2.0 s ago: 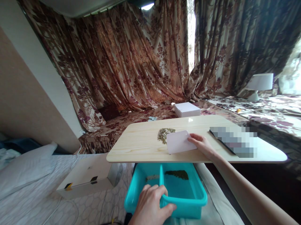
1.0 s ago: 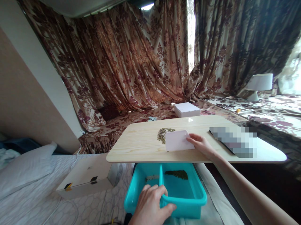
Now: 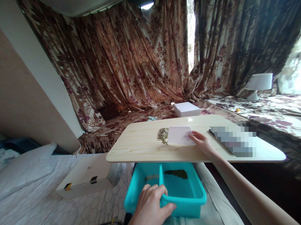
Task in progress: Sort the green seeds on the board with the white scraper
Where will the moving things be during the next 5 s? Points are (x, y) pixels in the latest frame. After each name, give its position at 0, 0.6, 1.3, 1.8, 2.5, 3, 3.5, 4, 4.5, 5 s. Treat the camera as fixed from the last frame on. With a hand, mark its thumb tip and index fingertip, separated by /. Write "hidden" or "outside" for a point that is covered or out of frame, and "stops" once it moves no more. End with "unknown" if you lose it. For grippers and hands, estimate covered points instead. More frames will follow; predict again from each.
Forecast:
white plastic scraper: (180, 136) (179, 136) (178, 136) (177, 137) (175, 139) (175, 144) (181, 135) (180, 136) stops
right hand: (188, 133)/(187, 133) (187, 134)/(185, 133) (185, 134)/(184, 133) (185, 135)/(184, 135) (182, 137)/(182, 136) (183, 140)/(180, 139) (188, 133)/(187, 132) stops

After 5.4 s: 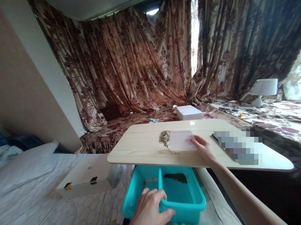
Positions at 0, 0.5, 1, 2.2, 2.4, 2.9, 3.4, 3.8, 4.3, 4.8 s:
white plastic scraper: (182, 141) (181, 141) (190, 145) (185, 145) (186, 150) (181, 148) (181, 143) (178, 152) (182, 138) (180, 139)
right hand: (191, 139)/(188, 136) (189, 139)/(187, 137) (200, 146)/(200, 143) (194, 146)/(194, 144) (195, 151)/(196, 148) (190, 148)/(189, 146) (190, 142)/(189, 141) (186, 147)/(185, 146) (189, 138)/(189, 136) (187, 138)/(188, 137)

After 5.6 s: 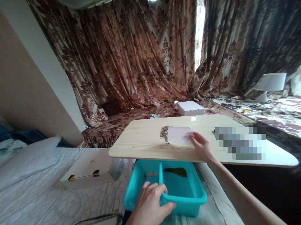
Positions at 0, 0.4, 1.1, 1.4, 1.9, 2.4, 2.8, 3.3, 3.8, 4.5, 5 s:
white plastic scraper: (181, 136) (181, 136) (181, 136) (180, 137) (182, 136) (180, 138) (177, 145) (178, 137) (177, 138) (179, 139) (194, 132)
teal two-compartment bin: (164, 185) (164, 185) (164, 184) (164, 184) (164, 184) (164, 184) (158, 185) (158, 185) (158, 185) (158, 184) (182, 183)
left hand: (171, 204)/(167, 199) (170, 204)/(167, 198) (171, 206)/(167, 197) (170, 204)/(167, 197) (171, 207)/(167, 198) (170, 205)/(166, 195) (162, 199)/(160, 193) (163, 199)/(160, 193) (164, 200)/(161, 194) (163, 200)/(161, 194) (182, 195)/(184, 197)
right hand: (188, 135)/(188, 133) (189, 135)/(188, 133) (190, 134)/(188, 133) (189, 135)/(188, 133) (190, 135)/(190, 133) (188, 135)/(188, 134) (185, 140)/(183, 138) (187, 136)/(186, 135) (185, 136)/(185, 136) (187, 137)/(186, 136) (204, 131)/(202, 129)

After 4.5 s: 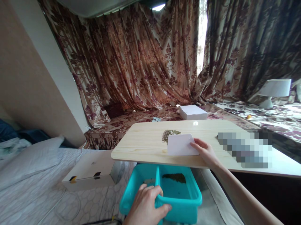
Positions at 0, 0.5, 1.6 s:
white plastic scraper: (182, 144) (196, 137) (193, 141)
teal two-compartment bin: (160, 190) (184, 190) (187, 201)
left hand: (165, 207)/(163, 200) (185, 203)/(187, 205) (208, 218)/(192, 202)
right hand: (190, 142)/(188, 141) (207, 136)/(205, 135) (203, 138)/(200, 137)

